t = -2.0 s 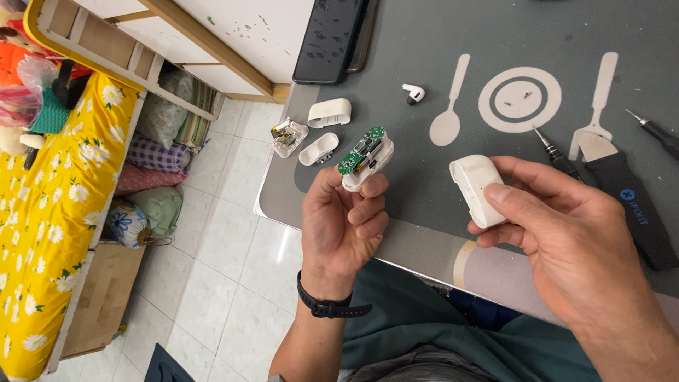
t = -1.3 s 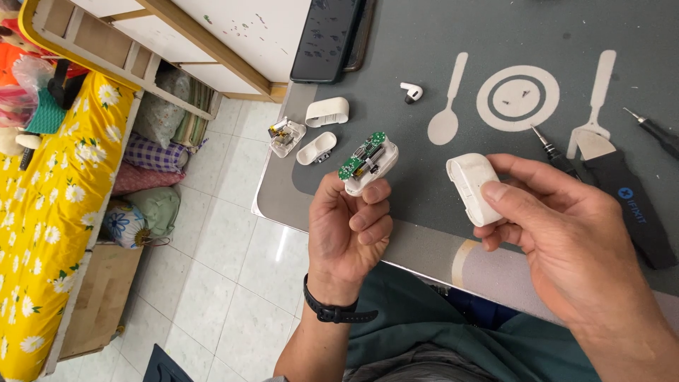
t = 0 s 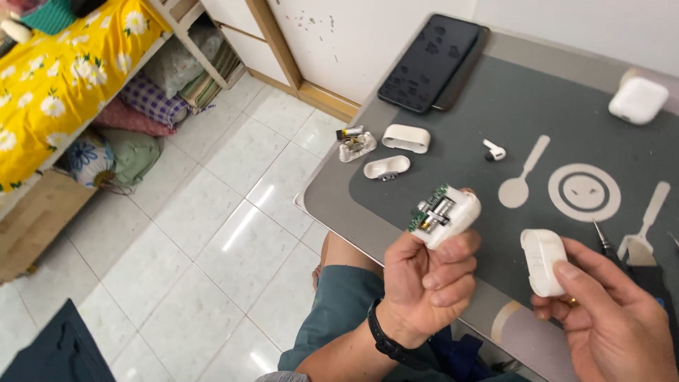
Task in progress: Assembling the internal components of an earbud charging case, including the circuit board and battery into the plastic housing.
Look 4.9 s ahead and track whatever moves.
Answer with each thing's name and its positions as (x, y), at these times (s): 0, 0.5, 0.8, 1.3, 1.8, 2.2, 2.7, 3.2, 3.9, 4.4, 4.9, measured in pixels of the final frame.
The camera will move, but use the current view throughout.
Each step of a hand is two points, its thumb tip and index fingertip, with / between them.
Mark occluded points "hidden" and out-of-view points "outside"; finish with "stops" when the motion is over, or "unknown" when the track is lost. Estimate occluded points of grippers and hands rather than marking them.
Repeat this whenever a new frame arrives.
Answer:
white charging case insert with lid and green circuit board: (446, 216) (441, 212) (448, 210) (446, 208) (466, 232) (438, 232) (442, 246) (466, 264) (472, 268) (449, 245) (447, 244)
white outer charging case shell: (544, 262) (546, 263) (548, 264) (549, 261) (523, 265) (517, 263) (510, 260) stops
left hand: (437, 230)/(465, 198) (437, 226)/(459, 209) (442, 226)/(469, 192) (436, 224)/(455, 214) (443, 242)/(478, 199) (433, 255)/(440, 208) (435, 268)/(445, 224) (456, 291)/(463, 245) (461, 290)/(469, 257) (447, 260)/(454, 231) (441, 254)/(440, 210)
right hand: (559, 263)/(561, 243) (564, 266)/(565, 244) (569, 267)/(569, 246) (572, 263)/(574, 245) (544, 262)/(547, 250) (534, 261)/(539, 245) (571, 261)/(587, 246) (482, 297)/(478, 264) (495, 291)/(483, 268) (546, 274)/(531, 265) (509, 285)/(520, 233)

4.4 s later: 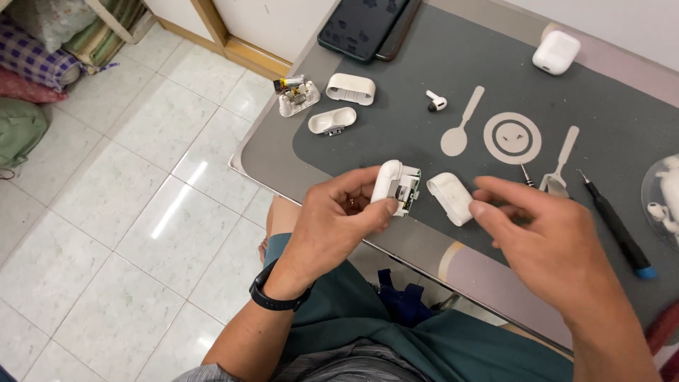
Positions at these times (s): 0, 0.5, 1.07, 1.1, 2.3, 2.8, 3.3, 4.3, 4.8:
white charging case insert with lid and green circuit board: (396, 188) (394, 188) (397, 194) (398, 194) (423, 219) (441, 228) (456, 230) (462, 202) (478, 193)
white outer charging case shell: (451, 198) (447, 197) (444, 202) (444, 202) (467, 206) (477, 212) (478, 211) (504, 209) (500, 218)
left hand: (395, 202)/(400, 174) (389, 197)/(386, 156) (390, 204)/(390, 155) (391, 205)/(391, 155) (411, 221)/(415, 206) (429, 230)/(432, 226) (442, 225)/(444, 228) (458, 216)/(467, 183) (475, 249)/(489, 160)
right hand: (481, 208)/(467, 202) (449, 222)/(457, 175) (447, 219)/(450, 189) (447, 218)/(450, 189) (477, 220)/(463, 190) (482, 231)/(473, 189) (478, 238)/(472, 190) (474, 225)/(481, 177) (483, 226)/(469, 201)

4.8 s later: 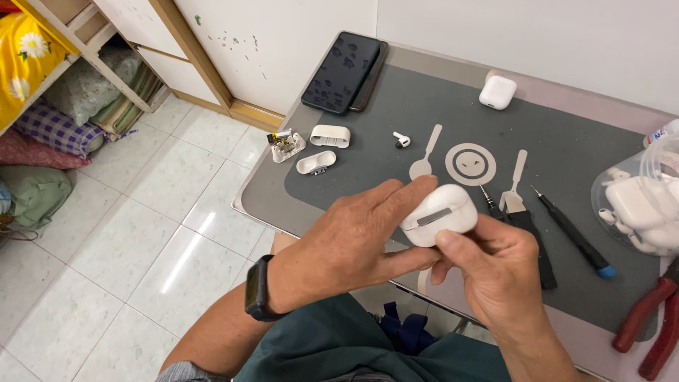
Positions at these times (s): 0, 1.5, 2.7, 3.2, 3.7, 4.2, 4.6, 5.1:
white charging case insert with lid and green circuit board: (434, 208) (430, 234) (438, 244) (444, 242) (436, 249) (440, 247) (434, 255) (428, 254)
white outer charging case shell: (445, 224) (444, 241) (443, 262) (448, 255) (438, 266) (444, 261) (435, 273) (428, 272)
left hand: (436, 254)/(431, 180) (431, 249)/(438, 219) (410, 231)/(420, 212) (427, 252)/(439, 229) (409, 218)/(425, 224) (427, 251)/(433, 227) (408, 217)/(424, 229) (412, 227)/(419, 225)
right hand: (444, 236)/(434, 217) (422, 260)/(411, 252) (440, 272)/(428, 257) (441, 267)/(437, 257) (431, 280)/(426, 258) (435, 279)/(432, 253) (424, 290)/(428, 264) (419, 286)/(420, 260)

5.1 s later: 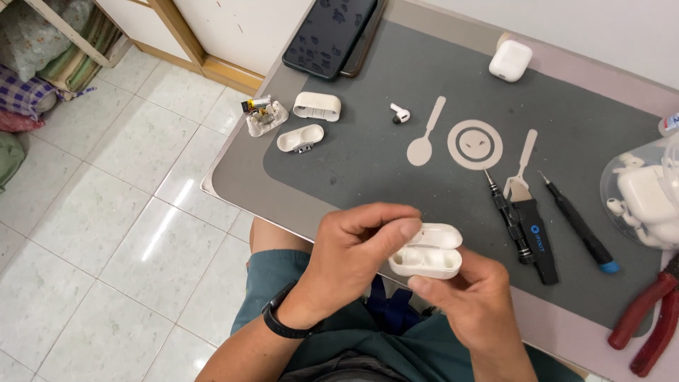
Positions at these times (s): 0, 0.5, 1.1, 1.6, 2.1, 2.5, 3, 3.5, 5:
white charging case insert with lid and green circuit board: (426, 250) (443, 253) (418, 274) (390, 268) (451, 234) (460, 241) (466, 248) (459, 258) (460, 230)
white outer charging case shell: (426, 271) (453, 261) (410, 290) (387, 285) (446, 250) (453, 256) (462, 266) (453, 272) (456, 247)
white earbud with black tip: (400, 114) (400, 114) (400, 114) (400, 114) (408, 140) (417, 172) (457, 239) (439, 258) (443, 230)
left hand: (414, 225)/(421, 221) (433, 263)/(435, 240) (403, 233)/(409, 230) (379, 238)/(383, 236) (387, 113)/(428, 112) (421, 189)/(437, 155) (458, 248)/(475, 231) (433, 278)/(451, 214) (438, 257)/(438, 188)
right hand: (414, 282)/(415, 253) (440, 258)/(425, 244) (421, 299)/(415, 276) (403, 284)/(392, 274) (435, 255)/(442, 225) (437, 261)/(450, 227) (441, 268)/(450, 233) (436, 274)/(450, 241) (479, 257)/(449, 233)

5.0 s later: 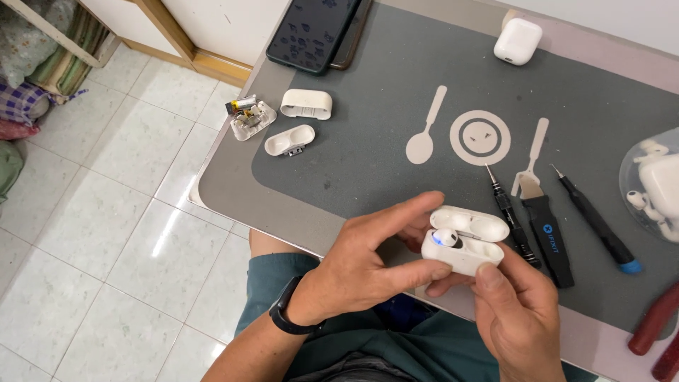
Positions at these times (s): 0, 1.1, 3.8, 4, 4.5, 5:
white case insert with loose silver and yellow battery: (251, 118) (251, 118) (251, 118) (249, 120) (240, 117) (319, 193)
left hand: (441, 271)/(438, 196) (442, 272)/(444, 225) (229, 152)/(215, 125) (235, 142)/(231, 107) (234, 137)/(219, 98) (315, 211)/(312, 178)
right hand: (486, 268)/(453, 239) (489, 257)/(480, 212) (475, 264)/(461, 262) (474, 266)/(459, 262) (476, 265)/(465, 256) (471, 273)/(460, 259)

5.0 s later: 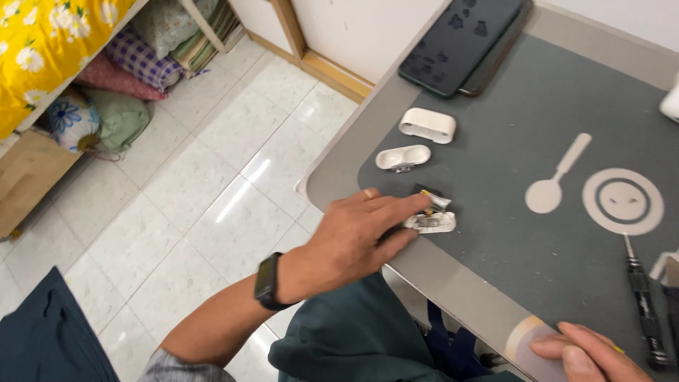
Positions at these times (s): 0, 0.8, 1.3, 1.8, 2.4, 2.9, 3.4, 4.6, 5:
white case insert with loose silver and yellow battery: (431, 214) (429, 215) (429, 215) (429, 215) (429, 215) (429, 215) (429, 215) (452, 258) (456, 259)
white hollow case shell with ribbed interior: (428, 125) (431, 122) (446, 122) (538, 275) (539, 287) (568, 306) (609, 346) (566, 300) (563, 299)
left hand: (417, 231)/(427, 199) (432, 123)/(432, 128) (444, 131)/(467, 115) (542, 266)/(571, 262) (546, 287)/(572, 281) (566, 311)/(589, 290) (449, 272)/(445, 227) (432, 260)/(447, 241) (431, 256)/(439, 260)
right hand: (573, 345)/(558, 324) (554, 309)/(544, 290) (539, 289)/(527, 265) (563, 290)/(570, 295) (578, 306)/(573, 312) (613, 357)/(617, 322) (589, 356)/(596, 332) (579, 297)/(593, 303) (564, 303)/(591, 303)

